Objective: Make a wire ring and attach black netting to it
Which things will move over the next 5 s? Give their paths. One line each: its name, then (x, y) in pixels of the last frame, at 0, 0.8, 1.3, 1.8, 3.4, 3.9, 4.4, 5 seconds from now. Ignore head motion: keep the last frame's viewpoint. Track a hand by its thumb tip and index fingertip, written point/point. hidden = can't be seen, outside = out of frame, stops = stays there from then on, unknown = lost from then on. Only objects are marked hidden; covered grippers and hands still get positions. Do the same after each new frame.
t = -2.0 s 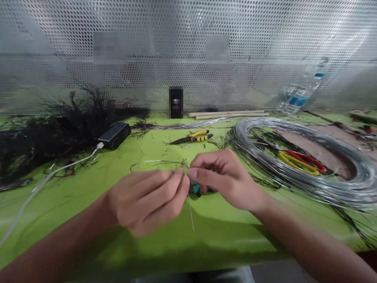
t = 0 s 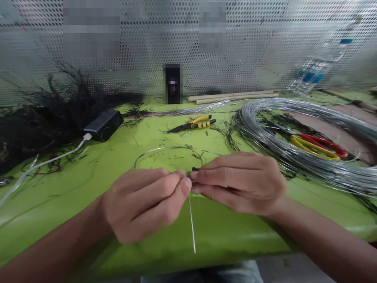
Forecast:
left hand: (183, 192)/(184, 199) (179, 182)/(177, 191) (184, 182)/(179, 197) (188, 185)/(179, 205) (177, 176)/(170, 189) (176, 175)/(167, 203) (173, 179)/(181, 178) (177, 170)/(180, 174)
right hand: (190, 185)/(192, 185) (199, 172)/(191, 162) (198, 177)/(189, 175) (201, 189)/(207, 202) (198, 176)/(189, 174) (193, 179)/(190, 174) (196, 174)/(198, 181) (196, 169)/(199, 178)

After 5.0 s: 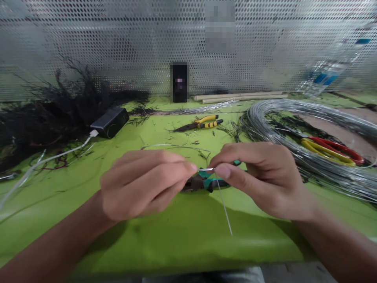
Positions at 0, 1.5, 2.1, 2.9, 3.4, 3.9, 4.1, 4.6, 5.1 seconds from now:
silver wire ring: (180, 158) (180, 158) (173, 159) (169, 158) (169, 158) (172, 156) (172, 156) (163, 149) (164, 150)
left hand: (189, 169)/(193, 174) (198, 176)/(198, 181) (197, 174)/(194, 187) (195, 173)/(191, 184) (196, 175)/(186, 191) (193, 170)/(193, 174) (189, 167)/(185, 174) (178, 161)/(179, 165) (179, 160)/(180, 166)
right hand: (210, 168)/(212, 179) (207, 178)/(203, 178) (209, 172)/(207, 180) (202, 173)/(196, 179) (209, 163)/(204, 175) (209, 164)/(207, 156) (204, 163)/(194, 161) (191, 154)/(187, 162) (192, 156)/(186, 159)

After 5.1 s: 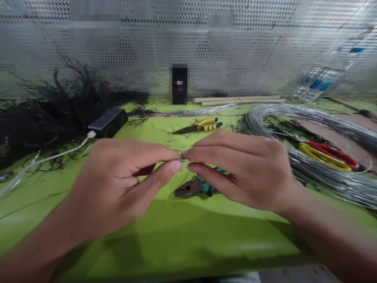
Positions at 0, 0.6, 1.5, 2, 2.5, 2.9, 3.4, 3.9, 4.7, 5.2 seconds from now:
silver wire ring: (164, 154) (164, 156) (161, 153) (163, 150) (161, 154) (161, 154) (161, 137) (135, 120) (161, 135) (185, 154)
green-handled combination pliers: (207, 188) (207, 188) (207, 188) (207, 188) (207, 188) (207, 188) (207, 188) (210, 175) (204, 153) (205, 176)
left hand: (180, 165)/(180, 171) (184, 166)/(185, 172) (180, 168)/(181, 174) (181, 164)/(179, 166) (181, 163)/(183, 166) (180, 165)/(183, 168) (167, 152)/(169, 155) (154, 146)/(162, 156) (150, 146)/(158, 147) (179, 186)/(180, 187)
right hand: (193, 161)/(187, 164) (186, 170)/(186, 170) (190, 162)/(196, 178) (193, 160)/(188, 161) (196, 168)/(185, 166) (198, 164)/(190, 170) (209, 152)/(212, 143) (217, 186)/(221, 180) (196, 178)/(198, 173) (197, 185)/(190, 157)

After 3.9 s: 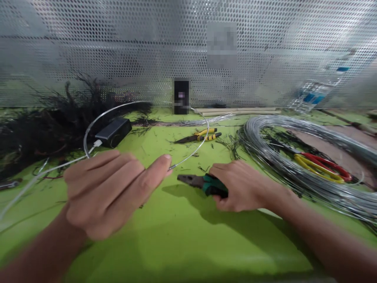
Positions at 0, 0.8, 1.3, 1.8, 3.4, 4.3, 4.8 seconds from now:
silver wire ring: (147, 137) (170, 152) (191, 168) (199, 177) (184, 173) (243, 238) (243, 243)
green-handled combination pliers: (211, 185) (206, 164) (207, 187) (204, 190) (308, 137) (217, 180) (217, 186)
left hand: (162, 159)/(169, 169) (161, 161)/(167, 162) (186, 197)/(186, 198) (191, 214)/(192, 215) (142, 147)/(156, 163) (207, 202)/(203, 236) (214, 218)/(199, 253)
right hand: (218, 196)/(221, 190) (198, 188)/(200, 183) (199, 194)/(193, 168) (199, 197)/(194, 176) (317, 112)/(293, 118) (213, 179)/(206, 161) (213, 182)/(204, 167)

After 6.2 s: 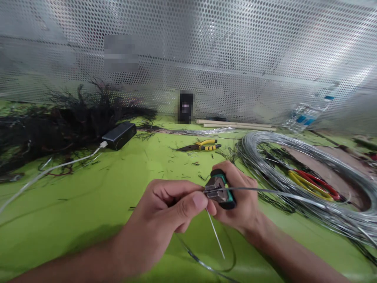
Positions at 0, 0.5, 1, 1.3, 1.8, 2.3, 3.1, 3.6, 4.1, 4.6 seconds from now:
silver wire ring: (253, 224) (251, 217) (207, 183) (186, 169) (201, 180) (187, 171) (152, 140) (161, 144) (163, 152) (157, 147)
green-handled combination pliers: (220, 190) (216, 177) (213, 169) (216, 170) (216, 170) (216, 170) (245, 166) (233, 179) (222, 191) (210, 204)
left hand: (204, 195)/(214, 218) (195, 169)/(199, 193) (176, 156)/(171, 159) (180, 169)/(189, 169) (190, 187)/(205, 186) (188, 172)/(188, 173) (163, 158)/(169, 165) (168, 165)/(169, 171) (173, 164)/(169, 171) (175, 161)/(171, 171)
right hand: (214, 193)/(215, 183) (208, 182)/(204, 173) (215, 173)/(213, 171) (222, 158)/(215, 155) (220, 183)/(221, 193) (228, 171)/(218, 157) (241, 191)/(219, 186) unknown

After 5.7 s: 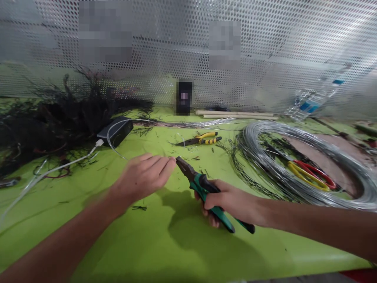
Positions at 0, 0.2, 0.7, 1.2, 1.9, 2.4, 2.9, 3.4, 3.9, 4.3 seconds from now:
silver wire ring: (147, 141) (139, 150) (148, 155) (154, 153) (158, 158) (161, 158) (160, 159) (164, 151) (163, 154) (162, 159)
green-handled combination pliers: (205, 189) (212, 197) (216, 191) (246, 166) (209, 196) (203, 192) (198, 193) (203, 186) (199, 188) (199, 190)
left hand: (169, 158)/(170, 167) (169, 157)/(164, 164) (171, 157)/(165, 157) (162, 154)/(169, 151) (169, 165)/(174, 161) (171, 163)/(176, 162) (169, 161)/(166, 170) (172, 157)/(178, 155) (169, 160)/(179, 162) (176, 155)/(172, 158)
right hand: (204, 208)/(200, 200) (210, 210)/(205, 209) (227, 203)/(226, 205) (245, 175)/(219, 170) (203, 210)/(206, 214) (196, 206)/(199, 211) (195, 211)/(199, 217) (199, 205)/(198, 206) (197, 208)/(197, 207) (198, 214)/(204, 214)

